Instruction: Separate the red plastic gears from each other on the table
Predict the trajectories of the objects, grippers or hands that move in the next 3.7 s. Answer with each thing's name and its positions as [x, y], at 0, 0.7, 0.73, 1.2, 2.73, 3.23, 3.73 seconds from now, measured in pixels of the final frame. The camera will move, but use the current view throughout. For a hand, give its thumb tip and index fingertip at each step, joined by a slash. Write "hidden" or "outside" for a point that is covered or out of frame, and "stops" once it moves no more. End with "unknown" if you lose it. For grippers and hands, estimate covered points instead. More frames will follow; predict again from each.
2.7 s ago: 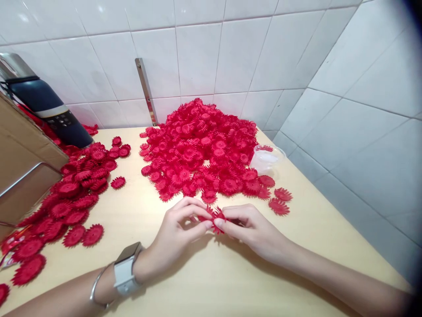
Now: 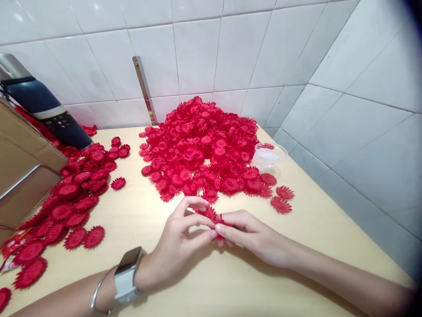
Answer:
left hand: [217, 231]/[220, 235] [213, 233]/[216, 241] [214, 234]/[217, 243] [207, 215]/[209, 226] [129, 147]/[130, 145] unknown
right hand: [214, 226]/[224, 248] [226, 240]/[248, 259] [228, 242]/[250, 259] [223, 233]/[229, 235] [194, 201]/[192, 198] [208, 160]/[204, 159] [239, 194]/[237, 197]

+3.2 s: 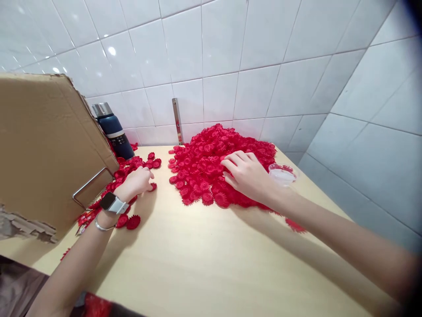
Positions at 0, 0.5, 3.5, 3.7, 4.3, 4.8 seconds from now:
red gear stack: [154, 185] [156, 185] [227, 216] [228, 215] [228, 216] [232, 213]
right hand: [225, 171]/[222, 171] [249, 199]/[248, 203] unknown

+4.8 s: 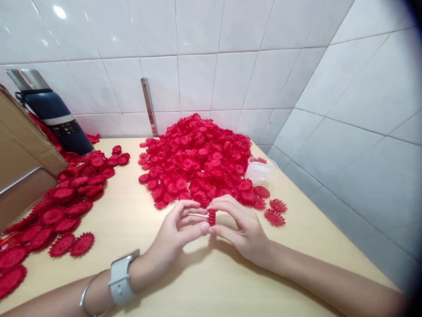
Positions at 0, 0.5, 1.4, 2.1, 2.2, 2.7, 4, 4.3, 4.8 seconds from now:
red gear stack: [212, 217] [213, 218] [214, 210] [207, 215] [209, 216] [213, 203] [214, 214] [213, 212] [215, 216]
left hand: [210, 226]/[202, 209] [198, 210]/[192, 203] [189, 204]/[187, 202] [207, 222]/[211, 223] [207, 223]/[214, 225] [194, 207]/[197, 203] [189, 203]/[193, 204] stops
right hand: [211, 225]/[208, 214] [211, 222]/[208, 220] [212, 215]/[210, 211] [207, 228]/[203, 208] [208, 226]/[202, 210] [212, 215]/[209, 196] [211, 218]/[207, 212] [211, 216]/[208, 210] [210, 220]/[211, 224]

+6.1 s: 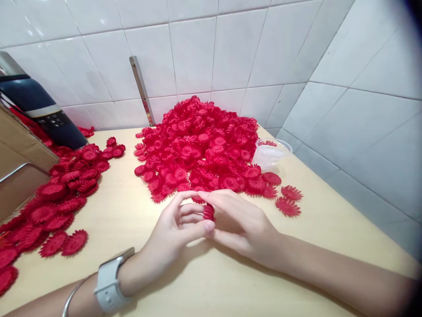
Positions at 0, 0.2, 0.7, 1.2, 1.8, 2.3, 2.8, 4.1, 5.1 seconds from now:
red gear stack: [208, 212] [212, 222] [211, 215] [214, 203] [216, 205] [214, 206] [218, 198] [217, 197] [232, 209]
left hand: [214, 225]/[203, 199] [216, 227]/[205, 200] [211, 222]/[198, 197] [197, 204]/[200, 193] [177, 190]/[189, 190] [175, 191]/[187, 190] [177, 192]/[189, 192] stops
right hand: [210, 226]/[200, 205] [213, 226]/[199, 223] [215, 218]/[203, 208] [214, 214]/[206, 202] [213, 212]/[208, 207] [211, 215]/[205, 201] [212, 208]/[205, 193] [212, 206]/[208, 201] [225, 204]/[215, 200]

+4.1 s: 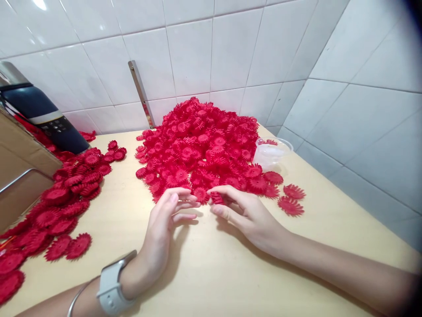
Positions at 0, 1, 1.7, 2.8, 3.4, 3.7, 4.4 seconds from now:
red gear stack: [218, 198] [233, 210] [239, 211] [240, 214] [239, 211] [242, 208] [228, 205]
right hand: [213, 207]/[209, 202] [226, 205]/[216, 201] [227, 205]/[221, 201] [223, 208]/[235, 216] [228, 206]/[238, 216] [229, 205]/[233, 212] [225, 205]/[214, 198]

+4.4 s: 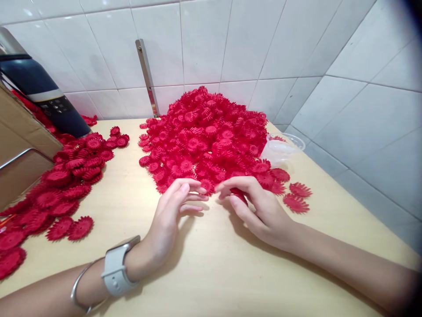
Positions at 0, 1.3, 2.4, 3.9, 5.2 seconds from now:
red gear stack: [237, 196] [227, 209] [234, 216] [251, 205] [229, 214]
left hand: [188, 182]/[203, 187] [220, 210]/[227, 225] [224, 220]/[222, 218] [200, 192]/[212, 201] [231, 232]/[231, 219]
right hand: [233, 197]/[223, 188] [215, 218]/[225, 208] [219, 213]/[235, 222] [233, 197]/[260, 218] [221, 213]/[219, 209]

